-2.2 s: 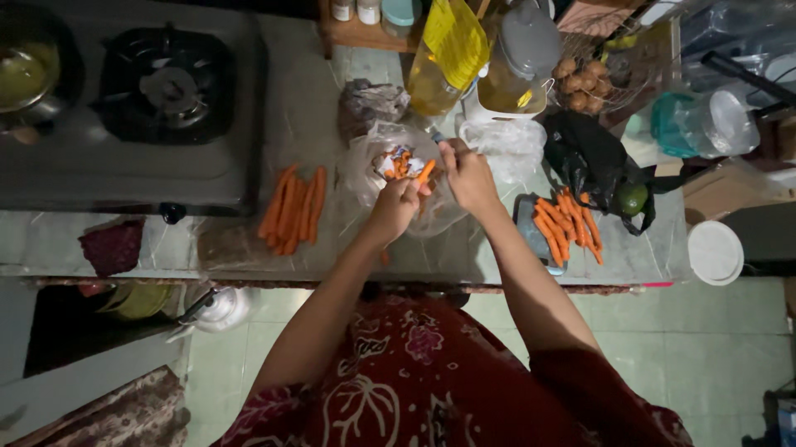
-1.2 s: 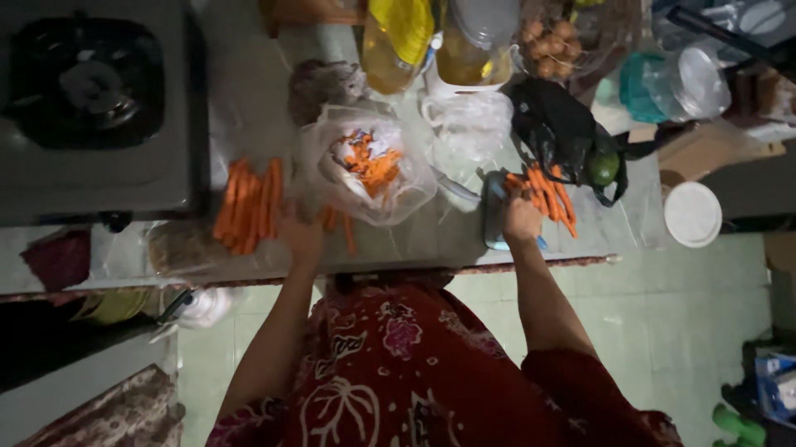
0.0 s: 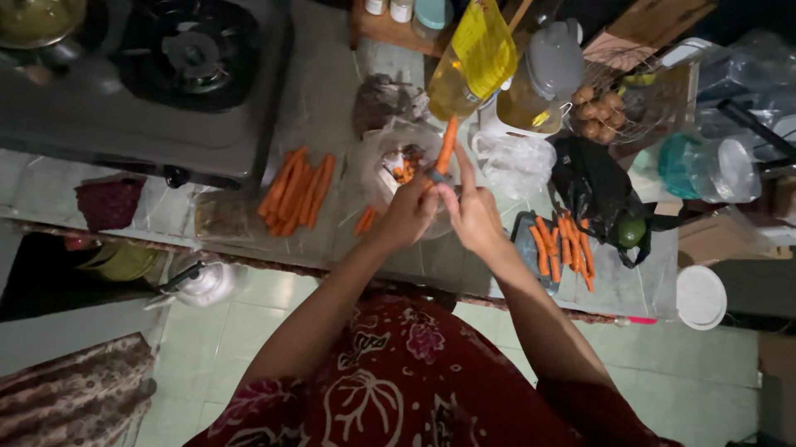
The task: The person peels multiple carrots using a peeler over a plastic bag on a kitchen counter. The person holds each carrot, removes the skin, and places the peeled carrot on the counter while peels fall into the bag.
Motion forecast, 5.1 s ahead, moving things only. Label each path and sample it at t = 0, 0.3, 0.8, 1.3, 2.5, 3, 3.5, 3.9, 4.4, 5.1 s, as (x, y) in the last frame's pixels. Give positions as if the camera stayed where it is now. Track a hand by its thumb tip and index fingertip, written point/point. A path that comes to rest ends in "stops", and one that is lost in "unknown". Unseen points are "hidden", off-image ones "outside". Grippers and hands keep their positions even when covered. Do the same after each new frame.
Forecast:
blue-handled vegetable peeler: (439, 179) (449, 145) (467, 145) (423, 164) (464, 141) (433, 167) (474, 136) (468, 125) (451, 148) (465, 128)
long orange carrot: (444, 153) (438, 171) (433, 165) (424, 150) (434, 170) (428, 154) (427, 168) (421, 163) (425, 161) (427, 136)
left hand: (435, 194)/(439, 181) (431, 194)/(430, 168) (424, 193)/(426, 178) (414, 182)/(416, 159) (409, 186)/(419, 176) (406, 172)/(424, 165) (405, 175)/(418, 195) (408, 175)/(424, 180) (425, 178)/(424, 177) (414, 165)/(423, 170)
right hand: (439, 185)/(460, 142) (452, 153)/(464, 122) (466, 155)/(471, 131) (434, 168)/(439, 134) (456, 139)/(470, 119) (432, 178)/(443, 147) (463, 145)/(484, 120) (464, 141)/(474, 124) (449, 156)/(466, 121) (459, 135)/(479, 95)

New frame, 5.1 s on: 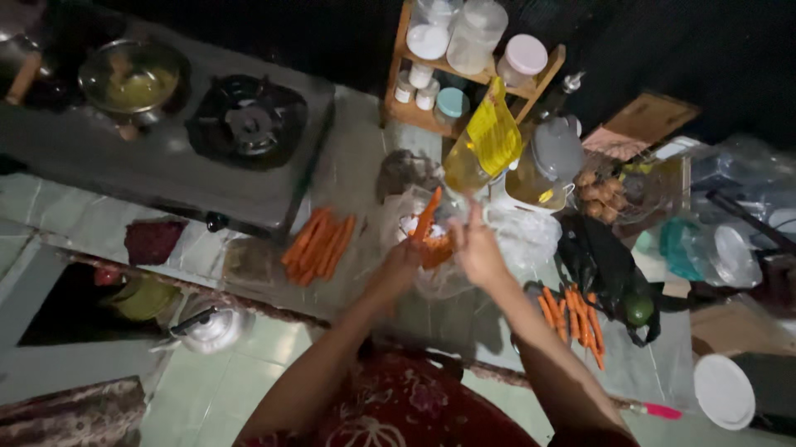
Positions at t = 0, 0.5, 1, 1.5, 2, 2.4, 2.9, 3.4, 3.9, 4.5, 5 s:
blue-handled vegetable peeler: (459, 214) (475, 203) (451, 217) (486, 206) (510, 223) (513, 255) (468, 223) (460, 218) (457, 226) (453, 222) (448, 235)
long orange carrot: (427, 217) (432, 233) (436, 227) (447, 231) (463, 231) (466, 238) (433, 230) (437, 246) (437, 246) (432, 244) (430, 245)
left hand: (414, 244)/(423, 249) (414, 253)/(419, 269) (420, 241)/(420, 257) (416, 244)/(420, 260) (449, 251)/(450, 250) (448, 242)/(451, 237) (431, 241)/(429, 244) (433, 254)/(431, 263) (429, 254)/(428, 269) (422, 243)/(428, 268) (421, 241)/(421, 262)
right hand: (454, 219)/(470, 188) (463, 204)/(487, 174) (452, 223)/(467, 196) (478, 201)/(475, 211) (497, 213)/(492, 222) (491, 239)/(487, 242) (467, 237)/(473, 218) (460, 220)/(464, 212) (454, 227)/(457, 222) (450, 223)/(455, 216) (445, 236)/(454, 218)

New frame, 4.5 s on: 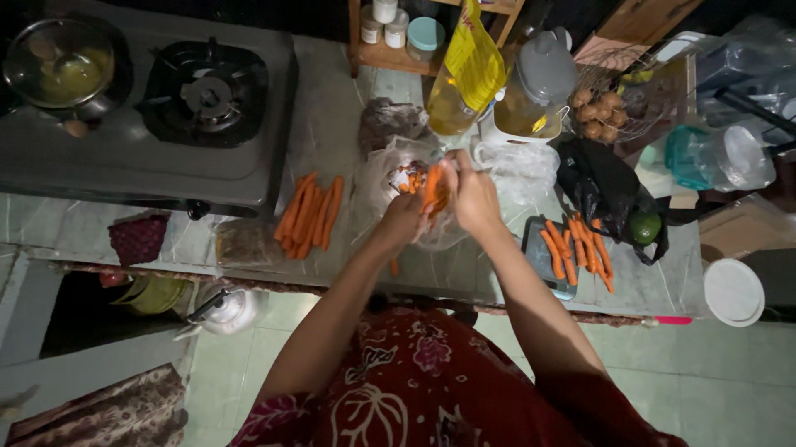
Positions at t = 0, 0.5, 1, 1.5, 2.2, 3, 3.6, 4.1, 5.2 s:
blue-handled vegetable peeler: (449, 161) (444, 177) (466, 183) (476, 158) (463, 154) (439, 180) (441, 185) (495, 233) (490, 235)
long orange carrot: (430, 189) (428, 190) (434, 193) (428, 183) (432, 179) (431, 178) (433, 184) (367, 202) (366, 245)
slender orange carrot: (552, 253) (552, 253) (552, 253) (552, 253) (552, 253) (552, 253) (552, 253) (552, 253) (467, 206)
left hand: (420, 189)/(429, 215) (419, 186)/(420, 209) (425, 192)/(422, 213) (423, 213)/(413, 195) (430, 192)/(424, 194) (421, 185)/(422, 205) (423, 189)/(423, 203) (381, 219)/(378, 224) (422, 214)/(427, 206)
right hand: (446, 163)/(452, 155) (440, 178)/(449, 157) (445, 171)/(452, 186) (456, 162)/(472, 147) (460, 158)/(472, 134) (440, 178)/(454, 153) (440, 178)/(457, 154) (447, 206)/(464, 179) (469, 228)/(473, 225)

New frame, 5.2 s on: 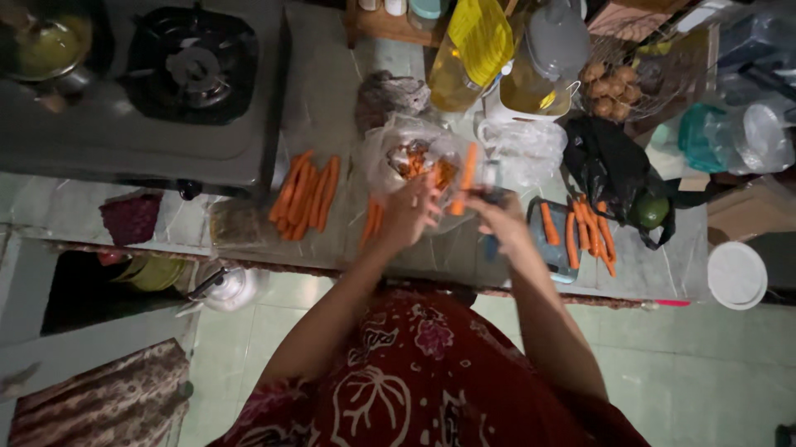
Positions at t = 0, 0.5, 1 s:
blue-handled vegetable peeler: (493, 209) (439, 174) (437, 138)
slender orange carrot: (465, 179) (435, 158) (415, 172)
left hand: (421, 188)/(427, 180) (401, 146)/(442, 162) (398, 151)/(416, 173)
right hand: (471, 202)/(475, 199) (447, 183)/(459, 147) (430, 138)/(451, 111)

